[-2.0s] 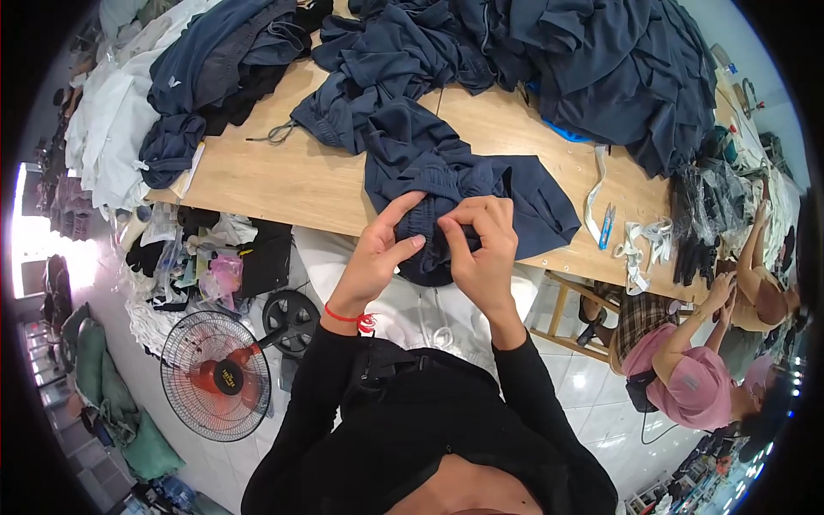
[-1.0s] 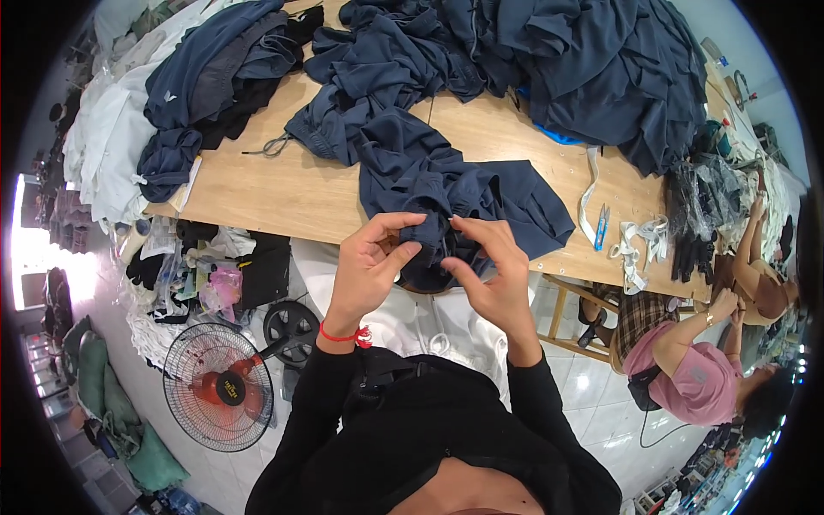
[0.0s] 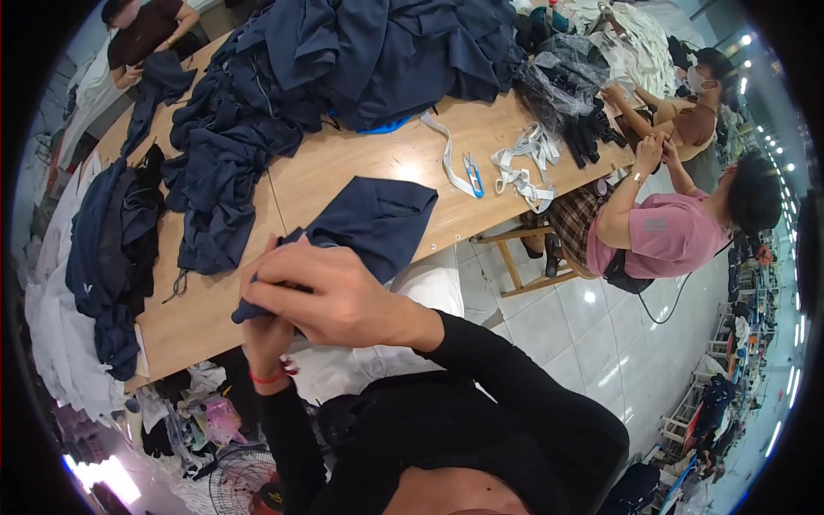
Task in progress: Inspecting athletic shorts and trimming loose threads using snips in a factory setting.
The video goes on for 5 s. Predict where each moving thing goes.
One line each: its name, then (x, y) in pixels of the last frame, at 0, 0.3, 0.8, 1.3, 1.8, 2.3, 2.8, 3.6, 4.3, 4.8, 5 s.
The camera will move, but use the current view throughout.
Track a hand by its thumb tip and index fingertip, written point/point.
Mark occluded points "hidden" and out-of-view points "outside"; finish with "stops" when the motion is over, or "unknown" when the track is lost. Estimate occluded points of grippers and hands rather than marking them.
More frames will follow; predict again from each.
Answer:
navy athletic shorts: (360, 229) (310, 270) (315, 272) (332, 304) (324, 303) (331, 306) (332, 308) (315, 307) (320, 311) (339, 317) (282, 241)
white fabric strip: (503, 160) (503, 160) (334, 168) (279, 245) (307, 259) (302, 277) (310, 280) (294, 287) (297, 287) (317, 252) (179, 202)
left hand: (296, 284)/(282, 251) (180, 299)/(184, 276) (244, 260)/(265, 248) (305, 255)/(300, 245) (302, 264)/(305, 257) (295, 265)/(302, 262) (306, 287)/(304, 266) (242, 280)/(262, 285) (252, 267)/(272, 285) (328, 261)/(339, 249) (171, 214)/(172, 183)
right hand: (282, 313)/(260, 291) (471, 171)/(469, 162) (357, 195)/(345, 183) (313, 274)/(310, 263) (318, 254)/(324, 238) (308, 257)/(318, 250) (312, 264)/(311, 245) (335, 284)/(337, 285) (330, 270)/(341, 293) (293, 254)/(299, 246) (292, 227)/(300, 196)

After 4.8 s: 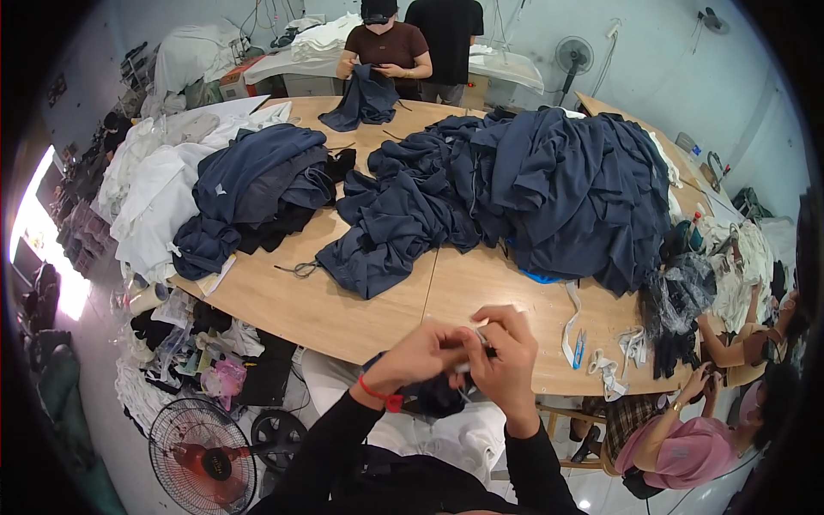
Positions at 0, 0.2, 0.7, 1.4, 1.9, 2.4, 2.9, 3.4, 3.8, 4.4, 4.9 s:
navy athletic shorts: (435, 393) (452, 316) (446, 311) stops
white fabric strip: (474, 341) (440, 244) (448, 357) (417, 357) (432, 346) (415, 333) (423, 354) (414, 364) (443, 360) (459, 358) (456, 362)
left hand: (473, 351)/(485, 348) (429, 246)/(448, 230) (452, 353)/(458, 353) (403, 344)/(397, 352) (436, 350)/(439, 355) (392, 315)/(404, 324) (418, 348)/(410, 345) (405, 363)/(411, 369) (437, 359)/(442, 350) (447, 367)/(453, 357) (445, 369)/(449, 363)
right hand: (463, 332)/(471, 329) (502, 320)/(521, 305) (448, 372)/(458, 357) (441, 385)/(445, 378) (437, 369)/(441, 358) (440, 371)/(443, 360) (439, 375)/(442, 360) (428, 388)/(438, 366) (454, 367)/(455, 358) (462, 372)/(460, 367) (465, 348)/(469, 350)

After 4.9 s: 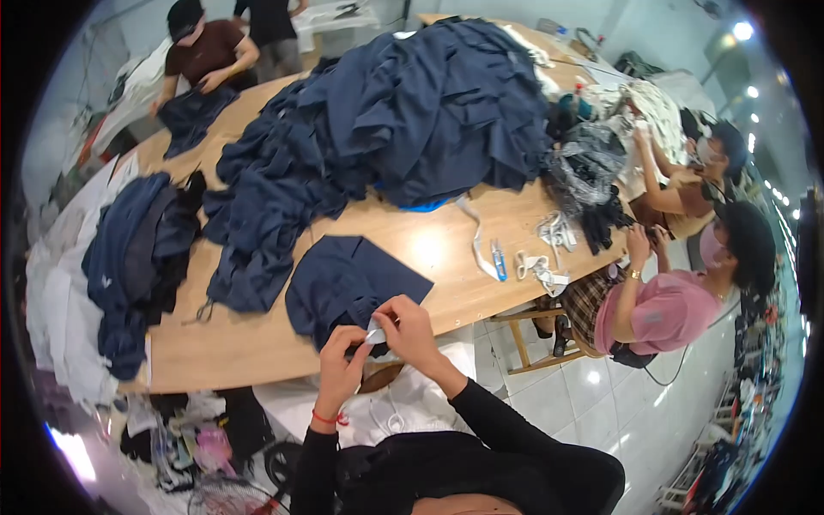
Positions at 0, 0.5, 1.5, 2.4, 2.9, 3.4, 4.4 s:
white fabric strip: (375, 332) (358, 329) (352, 328) (372, 325) (367, 331) (371, 293) (379, 324)
left hand: (368, 344)/(368, 337) (339, 342)/(347, 340) (280, 316)/(306, 335) (343, 329)/(338, 334) (391, 334)/(397, 337) (368, 336)/(360, 325) (376, 340)/(371, 325)
right hand: (377, 314)/(381, 314) (377, 289)/(382, 288) (350, 327)/(342, 336) (382, 326)/(379, 330) (380, 322)/(362, 323) (374, 293)/(381, 300) (397, 320)/(394, 323)

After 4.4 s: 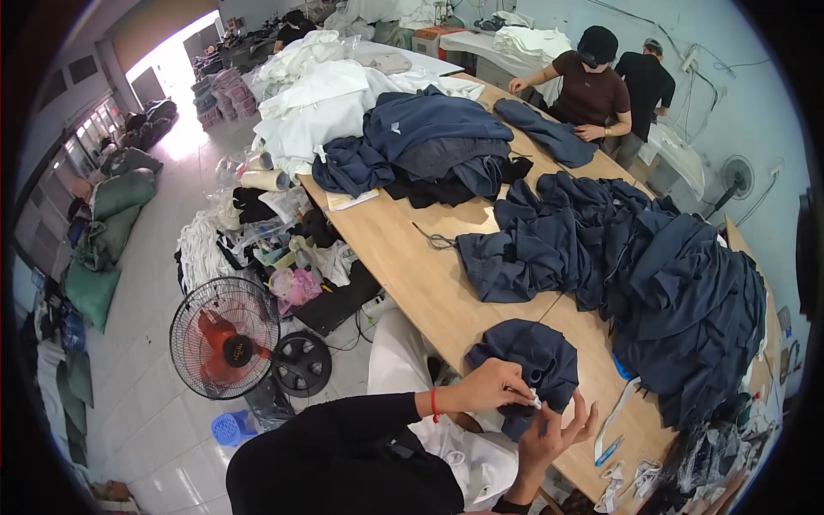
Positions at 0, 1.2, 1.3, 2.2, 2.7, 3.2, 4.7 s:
navy athletic shorts: (528, 360) (528, 360) (528, 360) (515, 374) (515, 369) (498, 344) (464, 284)
white fabric strip: (536, 400) (519, 375) (516, 375) (511, 357) (502, 351) (496, 342) (498, 245)
left hand: (522, 405)/(532, 395) (503, 370)/(505, 363) (506, 374)/(508, 362) (516, 348)/(527, 325) (511, 352)/(523, 329) (505, 316)/(512, 296) (473, 289)/(466, 260)
right hand: (545, 411)/(544, 411) (533, 386)/(536, 388) (533, 386)/(536, 388) (511, 430)/(561, 407) unknown

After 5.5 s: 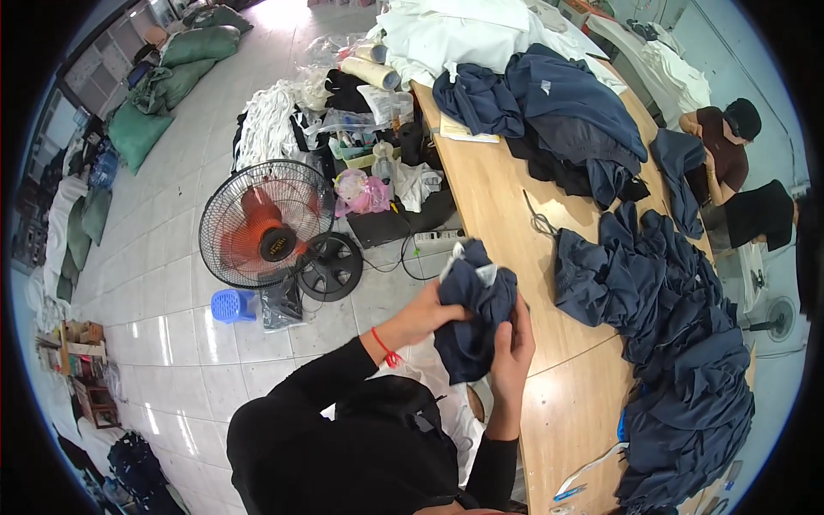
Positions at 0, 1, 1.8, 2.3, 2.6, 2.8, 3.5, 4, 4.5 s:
navy athletic shorts: (474, 313) (363, 121) stops
navy athletic shorts with gray drawstring: (599, 281) (599, 281) (599, 281) (605, 364) (525, 411) (530, 429) (580, 382) (592, 427) (579, 408)
left hand: (474, 316)/(475, 282) (422, 182)/(414, 160) (539, 339)/(552, 304) (534, 329)/(541, 301) (519, 343)/(558, 331) (501, 383)/(524, 394) (523, 423)/(541, 413) (544, 433)/(557, 420) (552, 359)/(566, 350)
right hand: (497, 321)/(514, 294) (478, 307)/(503, 271) (551, 343)/(565, 333) (622, 424)/(614, 413) (544, 448)/(555, 447) (556, 443)/(575, 437) (544, 458)/(555, 450) (585, 466)/(593, 458) (574, 456)/(594, 451)

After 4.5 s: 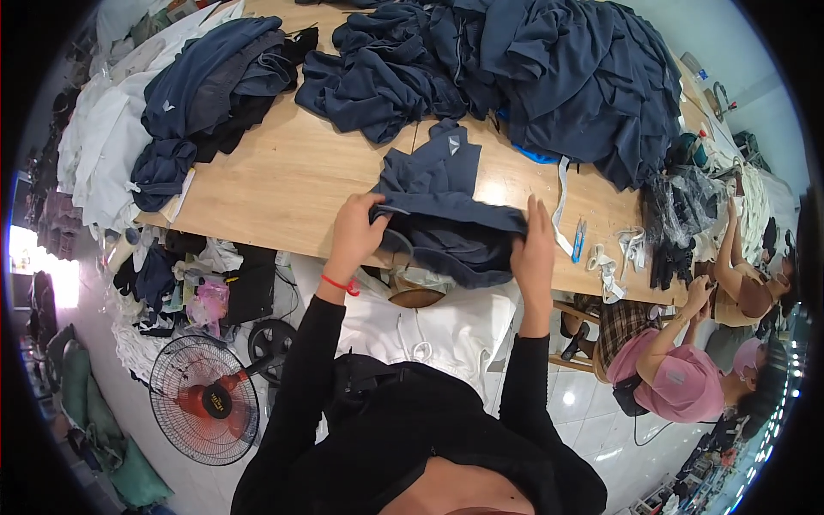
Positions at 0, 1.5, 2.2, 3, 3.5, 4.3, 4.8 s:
left hand: (387, 213)/(385, 194) (384, 242)/(382, 221) (405, 239)/(408, 233) (423, 249)/(422, 241) (451, 261)/(460, 248) (434, 249)/(438, 241) (431, 237)/(432, 232)
right hand: (522, 231)/(528, 207) (454, 249)/(454, 249) (481, 251)/(480, 254) (479, 246)/(483, 248) (463, 257)/(467, 255) (452, 263)/(458, 263) (567, 221)/(561, 218)

